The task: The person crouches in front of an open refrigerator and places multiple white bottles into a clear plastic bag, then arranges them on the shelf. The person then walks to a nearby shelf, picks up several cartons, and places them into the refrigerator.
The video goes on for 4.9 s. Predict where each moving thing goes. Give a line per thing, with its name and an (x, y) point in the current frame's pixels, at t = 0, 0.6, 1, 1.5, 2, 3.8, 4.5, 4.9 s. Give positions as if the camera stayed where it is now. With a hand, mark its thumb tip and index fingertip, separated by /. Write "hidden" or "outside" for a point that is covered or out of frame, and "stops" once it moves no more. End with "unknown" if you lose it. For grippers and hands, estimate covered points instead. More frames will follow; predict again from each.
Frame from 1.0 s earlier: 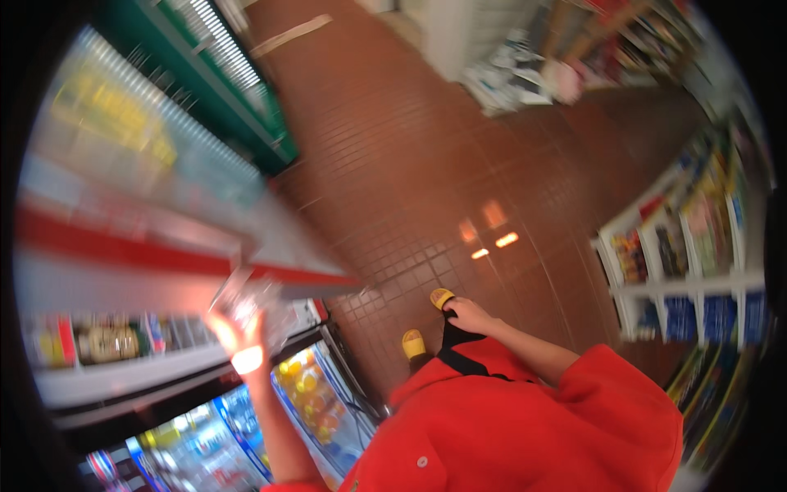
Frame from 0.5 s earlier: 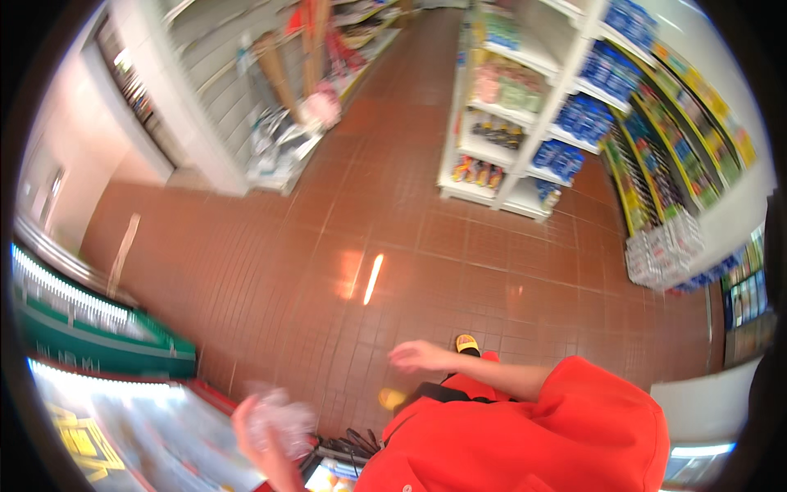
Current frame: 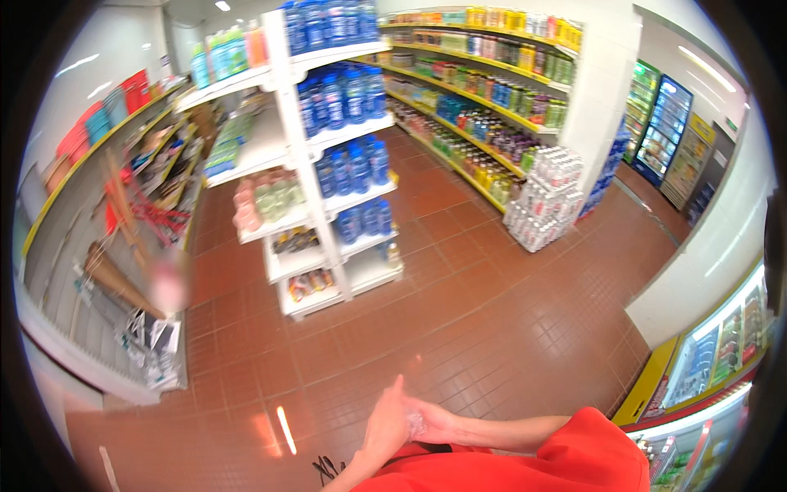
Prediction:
crumpled clear plastic bag: (414, 422) (498, 244) (516, 186) (476, 134) (444, 108) hidden hidden hidden
left hand: (406, 413)/(398, 377) (495, 237)/(498, 209) (519, 188)/(526, 171) (482, 138)/(478, 130) (448, 107)/(450, 106) (344, 72)/(344, 73) (342, 62)/(343, 62) (326, 69)/(327, 69)
right hand: (401, 399)/(387, 400) (492, 225)/(485, 223) (514, 186)/(512, 185) (473, 131)/(473, 132) (443, 107)/(440, 109) (362, 82)/(364, 83) (371, 95)/(372, 96) (346, 71)/(345, 72)

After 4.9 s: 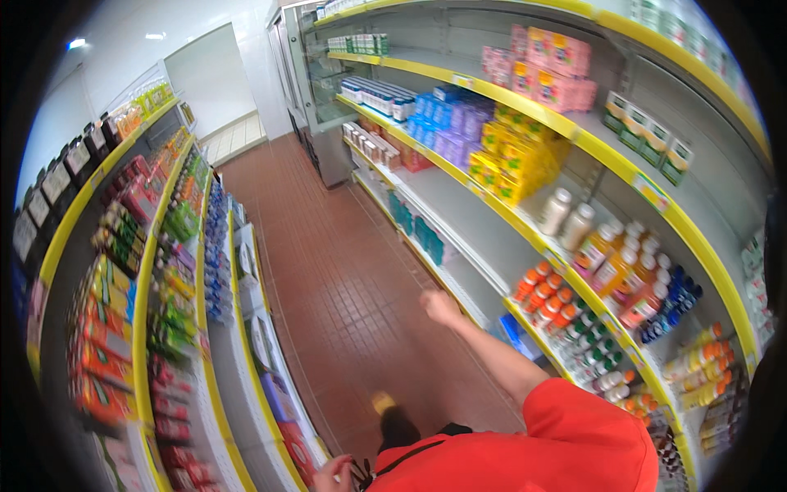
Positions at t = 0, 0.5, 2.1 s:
left hand: (348, 464)/(348, 456) (276, 313)/(281, 312) (263, 121)/(265, 121)
right hand: (430, 307)/(426, 305) (472, 341)/(473, 345) unknown

